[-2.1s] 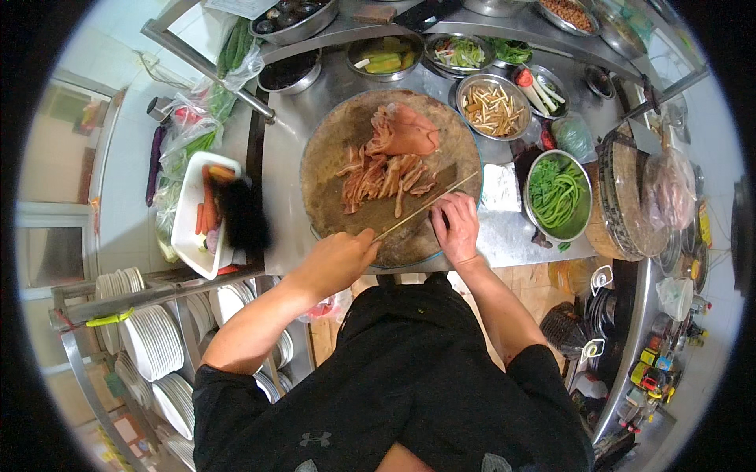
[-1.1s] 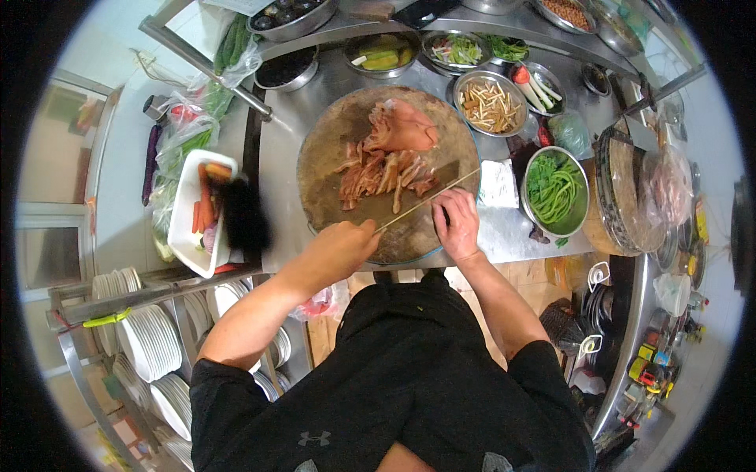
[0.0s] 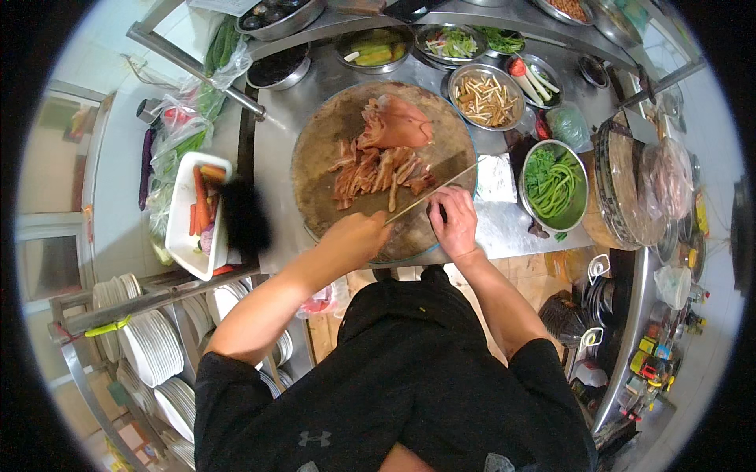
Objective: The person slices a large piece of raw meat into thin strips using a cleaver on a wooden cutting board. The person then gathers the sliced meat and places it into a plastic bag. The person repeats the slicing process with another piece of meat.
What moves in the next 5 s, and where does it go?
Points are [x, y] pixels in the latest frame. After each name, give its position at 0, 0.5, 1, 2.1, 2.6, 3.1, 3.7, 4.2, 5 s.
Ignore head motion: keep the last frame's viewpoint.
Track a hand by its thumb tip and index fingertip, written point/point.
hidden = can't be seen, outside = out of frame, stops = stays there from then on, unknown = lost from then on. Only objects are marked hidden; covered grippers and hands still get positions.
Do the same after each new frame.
steel cleaver: [426, 196] [413, 191] [420, 201] [427, 192] [311, 197] [314, 201] [302, 198] [297, 202] [296, 196]
pile of sliced meat strips: [378, 171] [378, 171] [378, 171] [378, 171] [362, 175] [361, 171] [373, 173] [385, 171] [385, 171]
large piece of meat: [396, 124] [396, 124] [396, 124] [396, 124] [396, 124] [408, 121] [417, 126] hidden hidden
steel bowl of green beans: [553, 185] [553, 185] [553, 185] [553, 185] [553, 185] [553, 185] [553, 185] [553, 185] [550, 150]
left hand: [390, 228]/[376, 227] [375, 229]/[362, 230] [382, 235]/[369, 234] [392, 228]/[379, 228] [307, 231]/[313, 254] [313, 244]/[316, 253] [305, 241]/[306, 254] [302, 242]/[302, 256] [304, 238]/[299, 247]
right hand: [437, 203]/[436, 197] [437, 200]/[435, 197] [438, 202]/[438, 198] [442, 202]/[439, 196] [395, 187]/[391, 182] [362, 149]/[372, 113] [410, 158]/[406, 133] [503, 178]/[507, 166] [559, 191]/[559, 186]

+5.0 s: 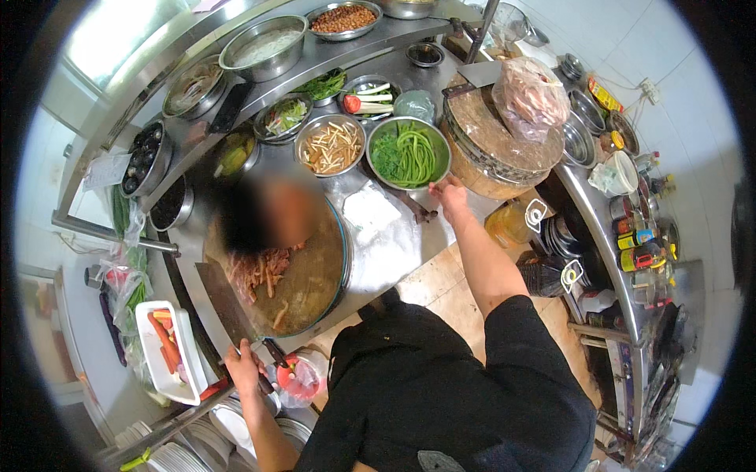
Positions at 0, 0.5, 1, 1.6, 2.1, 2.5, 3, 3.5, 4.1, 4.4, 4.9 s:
steel cleaver: [227, 309] [226, 308] [231, 286] [219, 273] [222, 274] [226, 267] stops
clear plastic bag of meat strips: [530, 97] [527, 94] [522, 100] [537, 139] [396, 247] [401, 246] stops
left hand: [244, 339]/[245, 348] [242, 338]/[244, 347] [255, 318]/[239, 316] [257, 322]/[243, 315] [266, 316]/[254, 303] [384, 269]/[380, 255] [407, 237]/[404, 234] [404, 236]/[401, 233] [409, 242]/[405, 241] [409, 241]/[406, 241] [399, 240]/[397, 238]
right hand: [438, 181]/[438, 176] [536, 99]/[543, 98] [541, 84]/[550, 96] [571, 102]/[560, 101] [414, 232]/[414, 236] [420, 229]/[418, 230] [418, 233]/[417, 230] [421, 221]/[418, 216] [416, 240]/[414, 239] [416, 242]/[414, 241] [421, 237]/[421, 234]

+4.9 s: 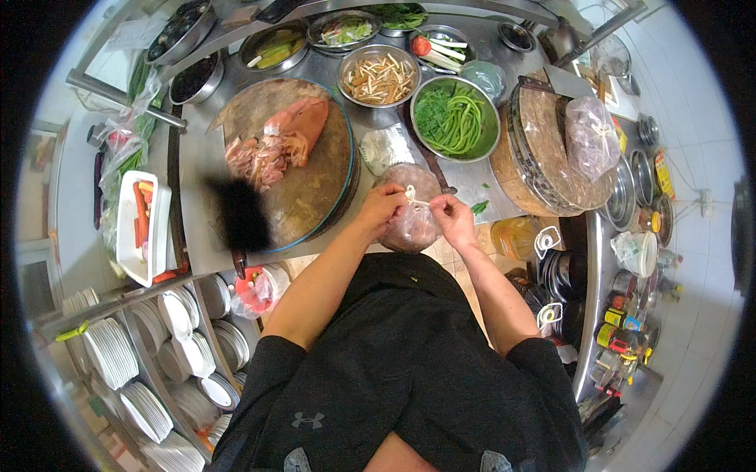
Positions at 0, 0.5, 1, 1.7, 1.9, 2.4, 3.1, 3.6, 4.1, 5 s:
left hand: [407, 201]/[405, 198] [410, 200]/[408, 200] [408, 198]/[408, 195] [410, 195]/[409, 197] [410, 194]/[411, 195] [412, 193]/[412, 193] [391, 202]/[390, 193] [402, 212]/[407, 199] [414, 205]/[414, 201] [405, 190]/[401, 186]
right hand: [430, 208]/[431, 205] [415, 207]/[418, 200] [434, 206]/[434, 202] [426, 200]/[426, 195] [427, 200]/[426, 198] [433, 199]/[435, 195] [433, 219]/[433, 218] [424, 217]/[425, 210] [424, 208]/[422, 203] [421, 211]/[424, 203]

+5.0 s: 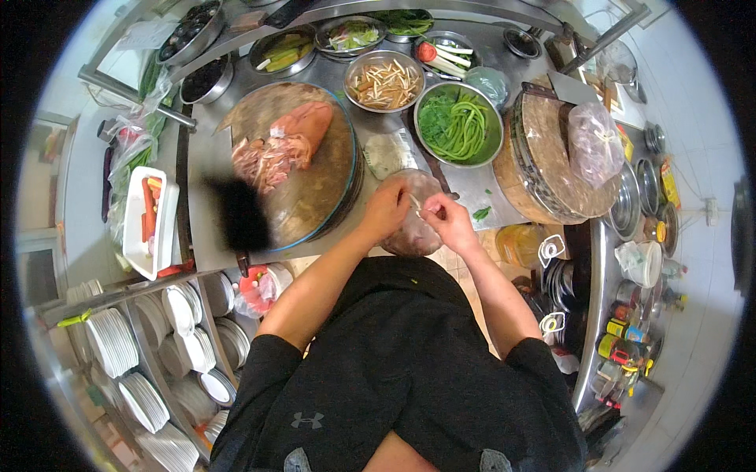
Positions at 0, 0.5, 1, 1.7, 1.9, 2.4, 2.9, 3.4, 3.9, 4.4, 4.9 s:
steel cleaver: [221, 159] [221, 159] [221, 159] [221, 159] [221, 159] [178, 187] [123, 196] [97, 229] [93, 231] [114, 224] [151, 223]
clear plastic bag of meat strips: [412, 214] [409, 214] [407, 212] [415, 206] [417, 197] stops
pile of sliced meat strips: [265, 162] [265, 162] [265, 162] [265, 162] [265, 162] [265, 162] [257, 167] [246, 167] [254, 171] stops
left hand: [406, 194]/[403, 190] [396, 180]/[394, 178] [420, 263]/[412, 249] [405, 256]/[406, 243] [383, 245]/[392, 232] [255, 238]/[231, 216] [227, 216]/[210, 193] [182, 258]/[183, 259] [180, 267]/[183, 272] [197, 256]/[200, 264] [247, 239]/[248, 243]
right hand: [422, 215]/[425, 207] [422, 225]/[426, 204] [428, 229]/[421, 205] [424, 135]/[417, 140] [441, 147]/[431, 133] [326, 193]/[324, 181] [258, 166]/[270, 139] [222, 199]/[215, 181] [267, 265]/[260, 260] [247, 266]/[238, 258] [241, 171]/[249, 150]

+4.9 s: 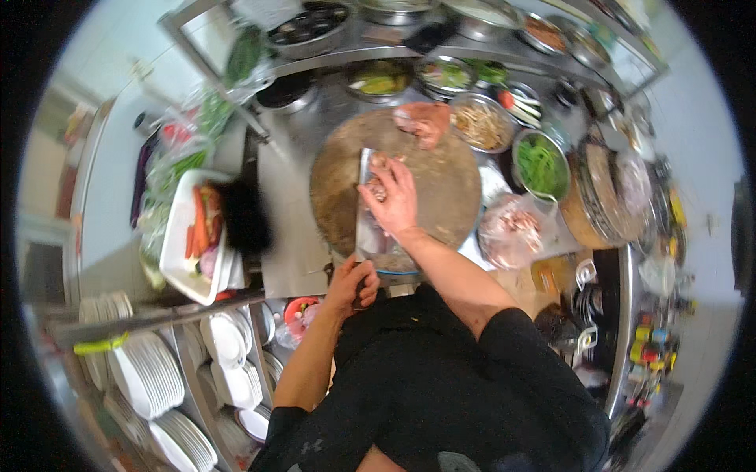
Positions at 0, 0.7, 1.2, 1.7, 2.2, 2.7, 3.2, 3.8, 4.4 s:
steel cleaver: [372, 224] [610, 239] [603, 222] [564, 179] [381, 214] [376, 207] [358, 212] [418, 170] [417, 168]
pile of sliced meat strips: [379, 185] [539, 237] [525, 224] [525, 217] [525, 217] hidden hidden hidden hidden
large piece of meat: [423, 123] [423, 123] [423, 123] [423, 123] [423, 123] [422, 121] [421, 119] [406, 185] [363, 177]
left hand: [367, 263]/[366, 267] [500, 290]/[494, 297] [501, 262]/[504, 274] [428, 276]/[430, 285] [353, 291]/[349, 292] [354, 287]/[352, 284] [362, 283]/[356, 287] [393, 231]/[379, 227] [395, 229]/[380, 229]
right hand: [363, 190]/[375, 169] [514, 238]/[522, 232] [508, 204]/[509, 196] [517, 229]/[516, 219] [410, 218]/[404, 206] [516, 215]/[520, 205] [418, 143]/[423, 124] [416, 214]/[421, 200] [422, 122]/[410, 115]

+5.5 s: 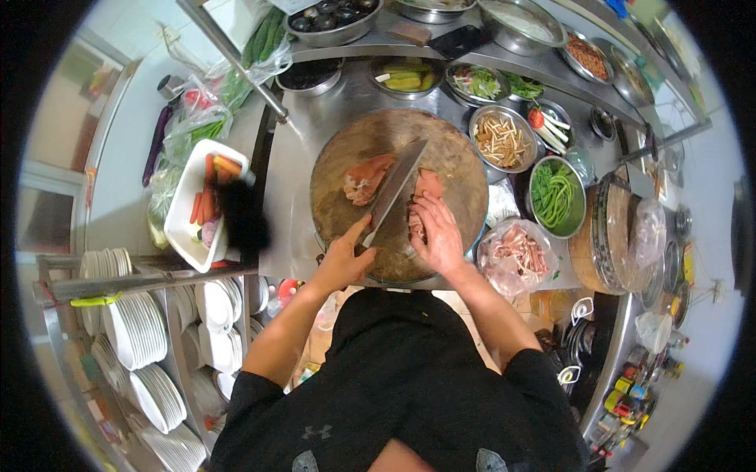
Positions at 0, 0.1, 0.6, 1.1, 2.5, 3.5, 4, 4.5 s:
steel cleaver: [395, 189] [396, 192] [416, 217] [412, 218] [435, 191] [409, 230] [439, 197] [407, 236]
cut slab of meat: [425, 203] [425, 205] [428, 186] [426, 184] [428, 220] [424, 198] [429, 226] [422, 204]
left hand: [377, 247]/[369, 220] [380, 250]/[372, 219] [389, 268]/[383, 235] [384, 271]/[379, 235] [410, 237]/[399, 209] [374, 282]/[370, 251] [409, 239]/[402, 214] [372, 288]/[367, 256]
right hand: [417, 233]/[415, 206] [420, 237]/[417, 211] [425, 230]/[425, 218] [425, 230]/[424, 220] [427, 227]/[424, 216] [426, 236]/[426, 220] [425, 232]/[426, 218] [421, 243]/[424, 228]

